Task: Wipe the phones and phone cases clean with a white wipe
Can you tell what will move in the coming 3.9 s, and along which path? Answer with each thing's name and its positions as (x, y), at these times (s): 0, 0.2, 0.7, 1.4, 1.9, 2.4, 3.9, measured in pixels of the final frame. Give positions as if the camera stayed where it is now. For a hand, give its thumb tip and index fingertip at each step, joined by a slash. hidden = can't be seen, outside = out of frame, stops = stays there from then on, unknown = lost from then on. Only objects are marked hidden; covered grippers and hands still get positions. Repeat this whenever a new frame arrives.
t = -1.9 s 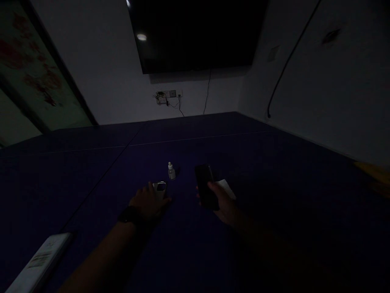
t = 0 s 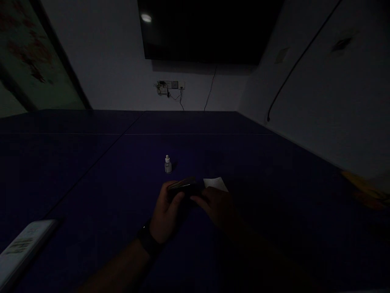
blue smartphone: (186, 189) (187, 194) (191, 201) (172, 186) (194, 193) (196, 203) (191, 205)
light-colored phone case: (182, 184) (185, 190) (190, 200) (170, 182) (194, 193) (196, 204) (190, 205)
left hand: (183, 191)/(181, 184) (184, 196)/(185, 190) (190, 206)/(193, 200) (163, 185)/(160, 177) (190, 203)/(189, 181) (187, 206)/(194, 194) (187, 206)/(195, 200)
right hand: (189, 198)/(200, 204) (191, 201)/(200, 196) (198, 199)/(192, 197) (195, 193)/(193, 185) (203, 192)/(198, 187) (192, 206)/(187, 196) (201, 206)/(190, 201)

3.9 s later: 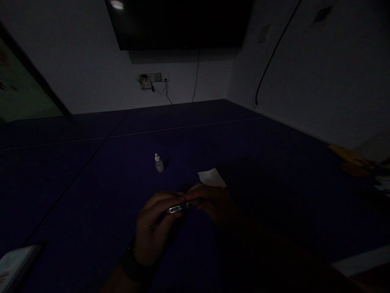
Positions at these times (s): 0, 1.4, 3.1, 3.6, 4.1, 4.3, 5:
blue smartphone: (184, 207) (184, 206) (184, 202) (180, 205) (174, 202) (176, 205) (176, 205)
left hand: (179, 209)/(187, 201) (169, 180)/(169, 196) (171, 192)/(179, 183) (174, 195)/(176, 181) (168, 191)/(173, 184) (170, 197)/(171, 187) (165, 192)/(160, 178)
right hand: (194, 206)/(182, 202) (194, 179)/(191, 188) unknown

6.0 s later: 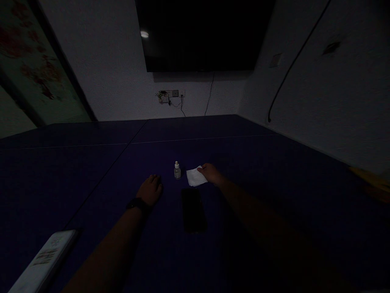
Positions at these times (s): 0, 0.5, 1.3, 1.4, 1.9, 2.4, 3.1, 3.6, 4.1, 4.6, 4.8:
blue smartphone: (193, 210) (193, 210) (193, 210) (193, 210) (191, 198) (187, 196) (186, 198) (187, 196) (191, 194) (192, 195) (194, 201)
light-colored phone case: hidden hidden hidden hidden hidden hidden hidden hidden (190, 184) (191, 191) (192, 198)
left hand: (161, 184)/(160, 177) (161, 186)/(160, 176) (183, 210)/(180, 193) (183, 208)/(179, 194) (176, 188)/(186, 184) (177, 178)/(195, 182) (175, 178)/(193, 180) (173, 179)/(194, 183) (180, 182)/(189, 182) (192, 192)/(190, 197) (192, 198)/(188, 206)
right hand: (197, 168)/(199, 165) (216, 181)/(215, 172) (198, 225)/(195, 195) (198, 234)/(197, 193) (192, 227)/(199, 180) (192, 221)/(195, 179) (191, 224)/(192, 184) (198, 195)/(196, 178) (200, 181)/(192, 179) (195, 193)/(188, 197) (195, 198)/(190, 206)

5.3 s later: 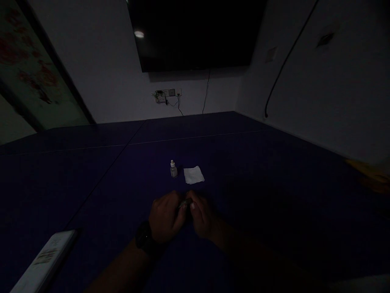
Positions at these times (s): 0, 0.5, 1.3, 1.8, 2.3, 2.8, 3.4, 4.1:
blue smartphone: (186, 207) (185, 203) (186, 208) (188, 208) (191, 209) (196, 207) (201, 205) (200, 207)
left hand: (185, 205)/(184, 209) (183, 205)/(183, 213) (186, 203)/(183, 214) (186, 190)/(182, 200) (190, 193)/(185, 204) (194, 193)/(190, 203) (199, 193)/(194, 200) (204, 192)/(199, 198)
right hand: (189, 202)/(186, 210) (190, 204)/(183, 207) (191, 200)/(186, 208) (180, 211)/(186, 193) (187, 204)/(191, 196) (188, 203)/(195, 195) (190, 207)/(199, 200) (189, 212)/(200, 197)

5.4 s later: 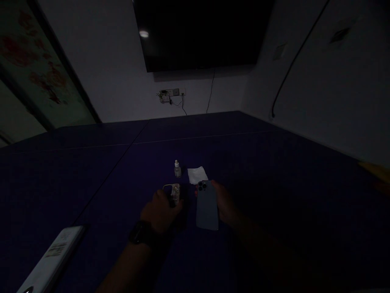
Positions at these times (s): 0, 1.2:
right hand: (209, 179)/(201, 186) (202, 191)/(204, 190)

